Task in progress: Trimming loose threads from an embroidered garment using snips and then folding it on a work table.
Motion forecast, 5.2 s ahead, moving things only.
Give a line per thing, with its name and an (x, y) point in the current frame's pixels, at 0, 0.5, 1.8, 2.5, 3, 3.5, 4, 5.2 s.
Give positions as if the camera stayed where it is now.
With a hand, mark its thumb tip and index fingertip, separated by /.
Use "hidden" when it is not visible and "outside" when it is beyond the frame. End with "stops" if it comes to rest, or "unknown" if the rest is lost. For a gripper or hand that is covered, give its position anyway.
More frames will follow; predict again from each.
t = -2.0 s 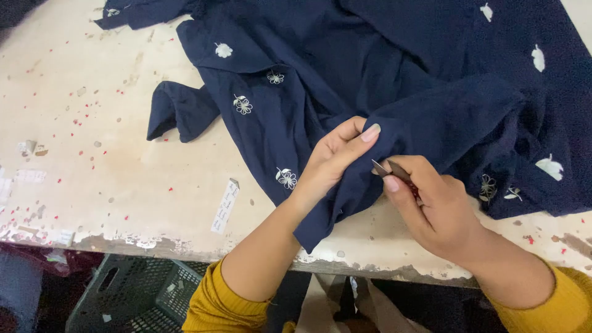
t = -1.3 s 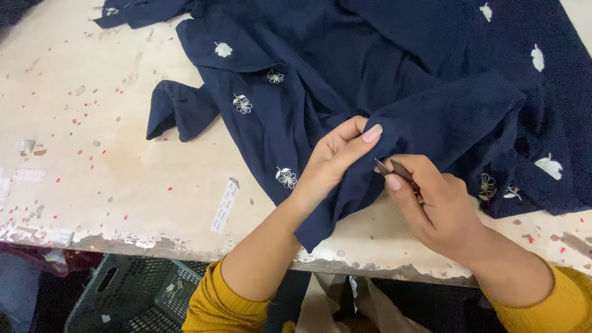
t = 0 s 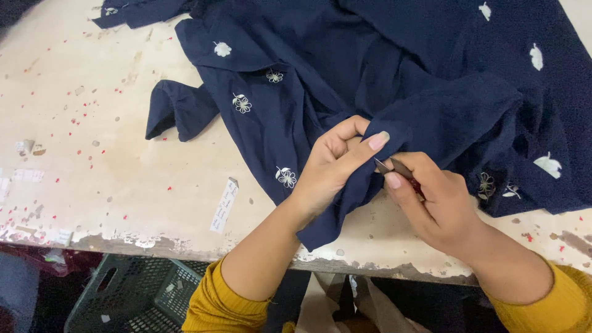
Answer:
right hand: (395, 180)/(386, 170) (395, 181)/(384, 171) (396, 181)/(383, 172) (395, 181)/(383, 170) (395, 181)/(383, 170) (394, 180)/(385, 173) (395, 181)/(386, 172) (404, 176)/(383, 189)

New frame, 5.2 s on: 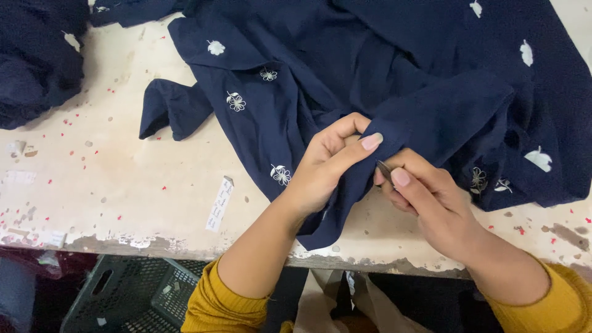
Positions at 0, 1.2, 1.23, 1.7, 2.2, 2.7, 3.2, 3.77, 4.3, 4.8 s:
red and blue thread snips: (396, 181) (379, 196) (379, 195) (379, 196) (380, 195) (383, 199) (386, 190) (386, 189) (387, 189) (423, 188)
left hand: (378, 139)/(381, 147) (377, 142)/(375, 149) (377, 143)/(375, 149) (378, 143)/(374, 149) (381, 144)/(379, 151) (386, 148)/(381, 156) (379, 138)/(372, 147) (381, 141)/(372, 151) (384, 143)/(376, 155) (377, 138)/(362, 151)
right hand: (399, 172)/(378, 186) (374, 200)/(369, 198) (374, 200)/(369, 198) (373, 201)/(368, 201) (376, 199)/(364, 194) (373, 197)/(371, 202) (377, 195)/(372, 189) (375, 193)/(376, 194) (377, 191)/(376, 193) (437, 162)/(433, 175)

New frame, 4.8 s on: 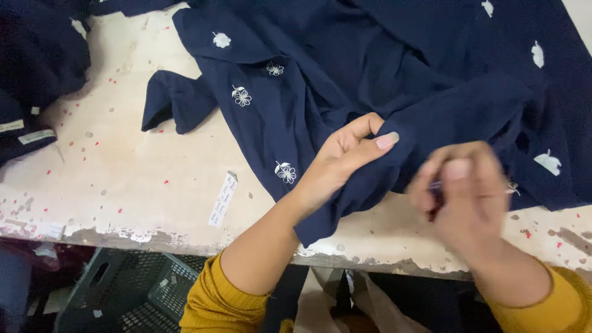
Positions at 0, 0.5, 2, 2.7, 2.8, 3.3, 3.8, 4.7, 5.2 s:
red and blue thread snips: (435, 190) (409, 191) (410, 187) (426, 185) (429, 185) (442, 184) (468, 173) (476, 147) (500, 141)
left hand: (391, 138)/(374, 150) (391, 139)/(386, 149) (399, 146)/(388, 156) (388, 127)/(374, 141) (400, 131)/(384, 142) (401, 141)/(389, 153) (404, 141)/(390, 154) (402, 206)/(405, 162) (378, 171)/(378, 173)
right hand: (451, 163)/(446, 176) (397, 187)/(391, 181) (398, 184)/(397, 191) (453, 217)/(444, 209) (507, 217)/(456, 209) (397, 168)/(416, 166) (450, 158)/(447, 160) (423, 149)/(455, 123) (446, 132)/(476, 114)

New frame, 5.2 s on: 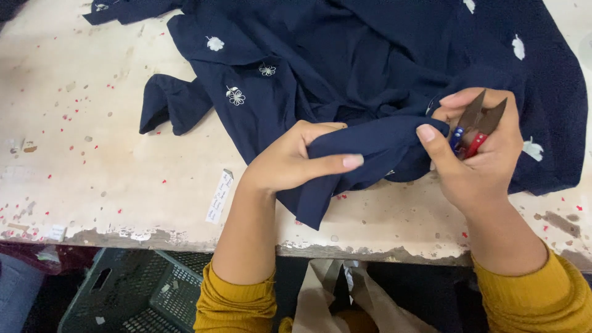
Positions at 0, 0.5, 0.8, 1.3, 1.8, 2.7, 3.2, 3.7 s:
navy shirt with white embroidered flowers: (372, 81) (373, 81) (373, 82) (372, 82) (373, 85) (325, 139) (324, 142) (309, 171)
red and blue thread snips: (474, 130) (465, 137) (462, 136) (460, 136) (524, 140) outside stops
left hand: (358, 161)/(359, 163) (355, 121)/(351, 137) (377, 143)/(367, 133) (375, 149)/(356, 137) (378, 156)/(368, 133) (232, 236)/(230, 192) (258, 295)/(275, 220) (128, 178)/(130, 178)
right hand: (423, 122)/(449, 105) (414, 130)/(444, 114) (412, 128)/(440, 115) (427, 121)/(460, 114) outside (515, 175)/(473, 137) (571, 212)/(550, 178) outside

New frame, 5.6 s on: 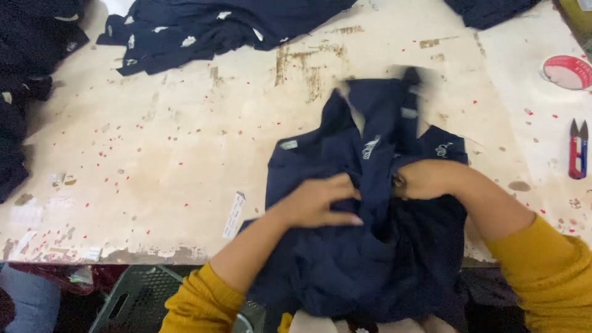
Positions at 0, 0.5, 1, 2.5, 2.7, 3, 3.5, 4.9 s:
navy shirt with white embroidered flowers: (361, 208) (308, 84) (360, 164) (370, 167) (375, 167) (374, 168) (379, 168) (368, 160)
left hand: (362, 226)/(366, 202) (125, 133)/(120, 110) (195, 255)/(187, 222) (240, 191)/(234, 162) (216, 183)/(212, 165) (191, 238)/(196, 229) (220, 242)/(205, 211) (230, 144)/(227, 143)

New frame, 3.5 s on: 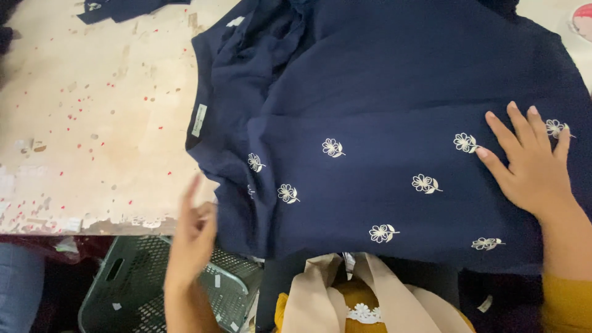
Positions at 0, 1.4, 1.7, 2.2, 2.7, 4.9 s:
navy shirt with white embroidered flowers: (379, 130) (366, 122) (367, 121) (352, 108) (363, 90) (319, 113)
left hand: (207, 210)/(189, 177) (214, 103)/(210, 102) (230, 101)/(220, 85) (218, 93)/(195, 72) (271, 106)/(246, 71) (187, 188)/(170, 151)
right hand: (482, 152)/(488, 116) (581, 106)/(589, 113) (584, 105)/outside (485, 89)/(509, 54) (477, 72)/(494, 43) unknown

